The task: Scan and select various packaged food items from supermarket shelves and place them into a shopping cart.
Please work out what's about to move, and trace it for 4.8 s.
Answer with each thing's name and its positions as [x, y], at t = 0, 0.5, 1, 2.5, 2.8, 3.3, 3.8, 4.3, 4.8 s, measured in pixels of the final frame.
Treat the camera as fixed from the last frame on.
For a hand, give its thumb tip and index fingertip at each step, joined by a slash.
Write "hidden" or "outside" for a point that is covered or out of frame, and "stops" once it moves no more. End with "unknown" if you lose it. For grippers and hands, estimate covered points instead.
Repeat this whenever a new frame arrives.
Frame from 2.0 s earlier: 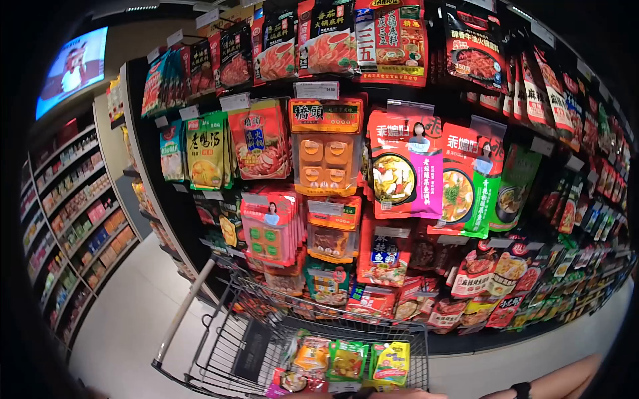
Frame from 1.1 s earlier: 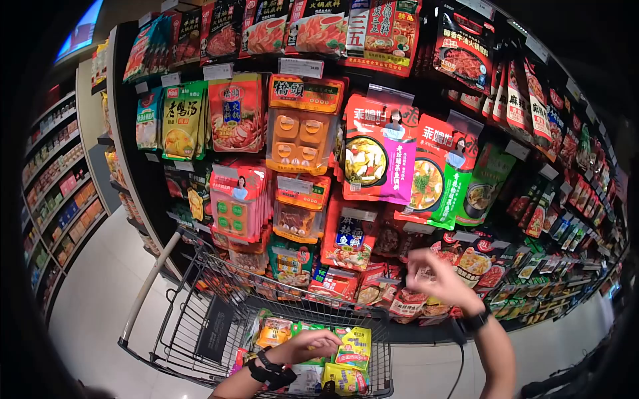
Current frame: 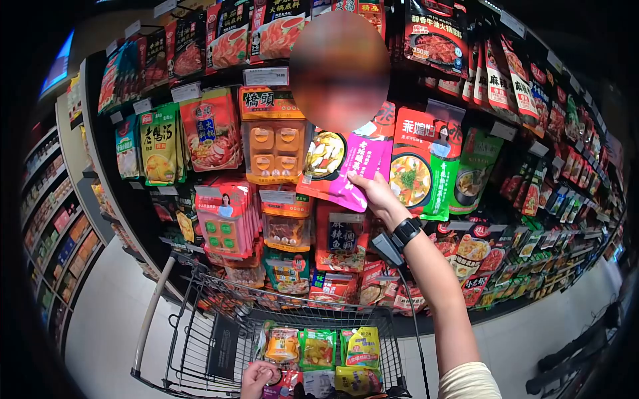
red and magenta fish seasoning packet: [346, 157] [314, 260] [301, 343] [283, 370] [288, 366] [283, 377] [257, 383] [245, 372] [185, 354]
left hand: [270, 371]/[273, 368] [266, 367]/[272, 357] [314, 342]/[313, 326] [299, 357]/[297, 335] [291, 360]/[277, 332] [244, 397]/[234, 396] [237, 397]/[236, 398] outside outside
right hand: [349, 171]/[348, 167] [348, 268]/[341, 254] [343, 339]/[338, 321] [334, 363]/[328, 343] [336, 363]/[332, 349] [340, 385]/[341, 379] [294, 395]/[295, 390] [289, 382]/[292, 369] [383, 356]/[388, 346]

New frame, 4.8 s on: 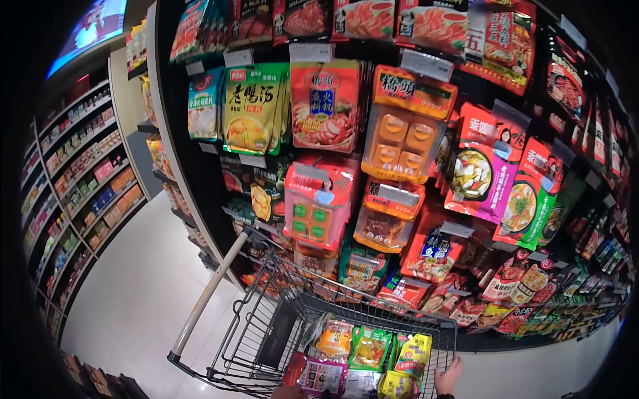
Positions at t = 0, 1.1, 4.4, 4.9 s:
wire shopping cart: [324, 334] [304, 329] hidden hidden
left hand: [305, 396]/[299, 395] [260, 372]/[256, 375] unknown
right hand: [436, 364]/[444, 355] [417, 386]/[418, 379] unknown

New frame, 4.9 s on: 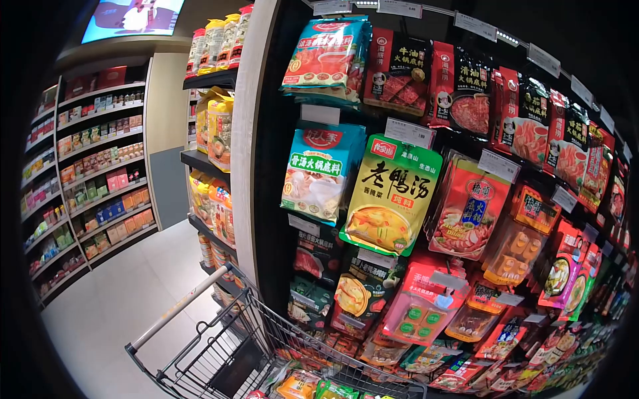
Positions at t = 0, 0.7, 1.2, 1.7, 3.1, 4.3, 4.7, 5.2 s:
dark green duck soup seasoning packet: [362, 289] [362, 289] [362, 289] [362, 289] [365, 284] [356, 295] [349, 310] [318, 373]

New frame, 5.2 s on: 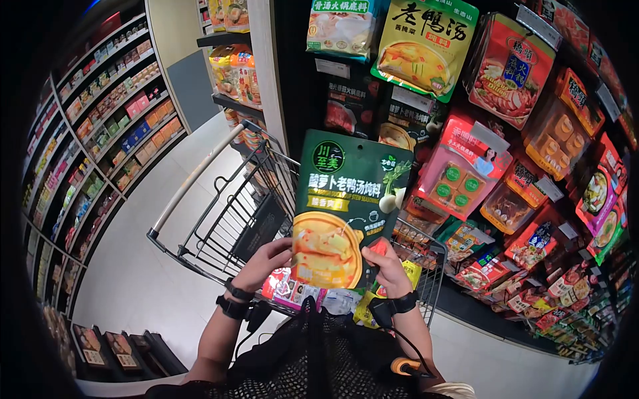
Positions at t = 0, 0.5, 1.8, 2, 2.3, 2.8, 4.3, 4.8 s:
dark green duck soup seasoning packet: [346, 211] [345, 250] [335, 277] [335, 278] [340, 278] [343, 279] [296, 276] [296, 284]
left hand: [290, 251]/[299, 244] [332, 259]/[337, 256] unknown
right hand: [364, 246]/[366, 243] [356, 268]/[364, 277] [348, 286]/[342, 291] [348, 286]/[342, 290] [353, 286]/[357, 292] [356, 287]/[360, 281] [303, 301]/[291, 289] [338, 243]/[335, 240]

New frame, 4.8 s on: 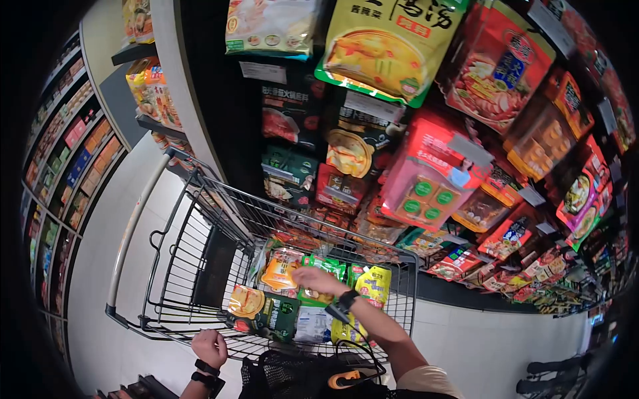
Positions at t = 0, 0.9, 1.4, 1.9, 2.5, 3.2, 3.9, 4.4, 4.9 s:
dark green tomato hot pot seasoning packet: [290, 115] [290, 115] [290, 115] [280, 126] [257, 159] [308, 283] [293, 315] [286, 297] [312, 330]
left hand: [219, 334]/[217, 339] [212, 333]/[212, 340] [217, 336]/[216, 341] [221, 341]/[219, 344] [220, 344]/[218, 348] [255, 331]/[248, 313] [284, 338]/[285, 316] [258, 325]/[261, 306] [255, 321]/[274, 316]
right hand: [297, 278]/[292, 272] [428, 208]/[436, 206] [308, 136]/[325, 133] [284, 124]/[289, 132] [280, 152]/[280, 144] [339, 268]/[332, 255] [317, 298]/[311, 270] [335, 286]/[330, 261] [405, 284]/[366, 267]

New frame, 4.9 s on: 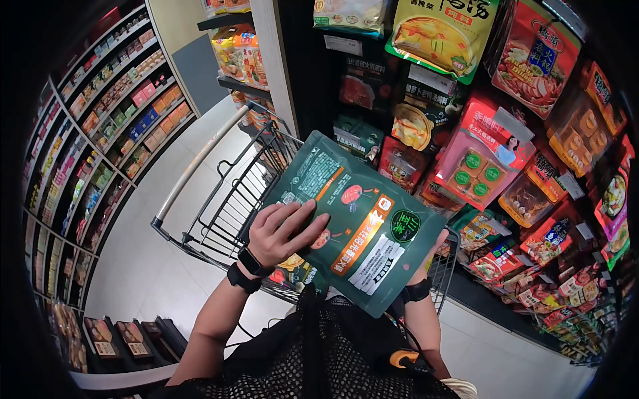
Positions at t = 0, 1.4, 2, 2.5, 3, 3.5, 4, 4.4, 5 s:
dark green tomato hot pot seasoning packet: [354, 221] [346, 226] [314, 249] [324, 264] [295, 272] [303, 259] stops
left hand: [305, 221]/[325, 214] [296, 240]/[297, 243] [284, 260]/[285, 259] [265, 283]/[258, 277] [258, 287]/[254, 288] [256, 281]/[253, 283] [254, 270]/[253, 272] [251, 264]/[249, 267] [253, 263]/[251, 266]
right hand: [443, 230]/[412, 207] [394, 231]/[389, 222] [356, 240]/[353, 234] [349, 256]/[349, 251] [325, 273]/[324, 274] [347, 279]/[345, 280] [447, 282]/[467, 272] [437, 288]/[441, 285] [438, 289]/[443, 285]

